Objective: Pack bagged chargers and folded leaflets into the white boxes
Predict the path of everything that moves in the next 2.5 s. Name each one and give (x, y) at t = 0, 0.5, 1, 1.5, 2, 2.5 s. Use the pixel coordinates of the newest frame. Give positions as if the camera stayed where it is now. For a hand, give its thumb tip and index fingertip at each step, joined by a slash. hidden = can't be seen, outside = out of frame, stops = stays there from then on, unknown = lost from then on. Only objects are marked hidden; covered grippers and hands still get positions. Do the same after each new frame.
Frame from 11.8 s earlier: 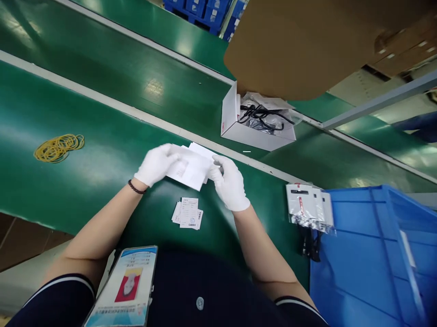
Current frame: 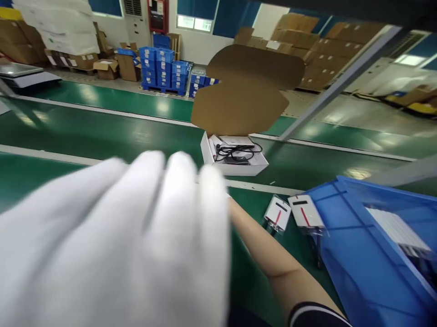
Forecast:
white leaflet with red print: hidden (185, 203) (153, 190) (156, 191) (177, 203) (189, 212)
small printed card: hidden (184, 251) (181, 250) (186, 240) (206, 216) hidden

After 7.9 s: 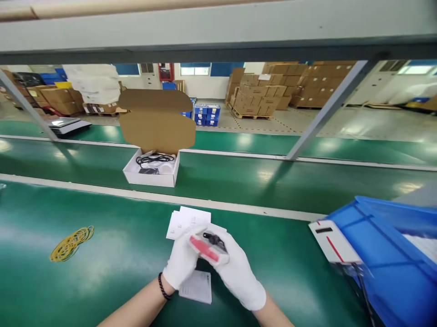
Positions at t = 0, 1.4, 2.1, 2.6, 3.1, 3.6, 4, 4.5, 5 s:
bagged white charger with black cable: (208, 245) (238, 223) (198, 166) hidden hidden hidden hidden hidden hidden
white leaflet with red print: (189, 223) (189, 223) (189, 223) (189, 223) (189, 223) (189, 223) (191, 229) (163, 214) (168, 216)
small printed card: (197, 286) (197, 286) (197, 286) (197, 286) (197, 286) (197, 286) (197, 286) (192, 284) (208, 264)
left hand: (202, 236)/(205, 227) (175, 157)/(176, 159) (209, 176)/(205, 165) unknown
right hand: (209, 250)/(207, 233) (241, 226)/(229, 230) (189, 158)/(192, 160) (195, 166)/(198, 166) unknown

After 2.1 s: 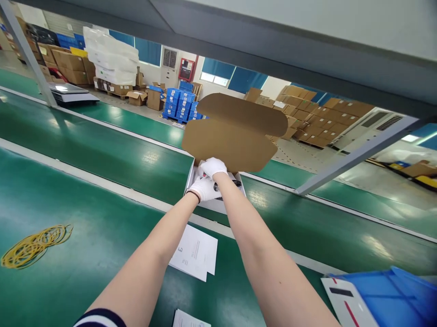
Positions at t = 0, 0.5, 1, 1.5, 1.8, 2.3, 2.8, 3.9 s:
white leaflet with red print: (193, 252) (193, 252) (193, 252) (193, 252) (197, 260) (165, 231) (171, 236) (198, 266)
small printed card: (191, 321) (191, 321) (191, 321) (191, 321) (191, 321) outside (218, 323) (185, 286)
bagged white charger with black cable: (348, 304) (348, 304) (348, 304) (348, 304) (348, 304) (348, 304) (348, 304) (341, 296)
right hand: (203, 166)/(204, 170) (206, 176)/(208, 177) unknown

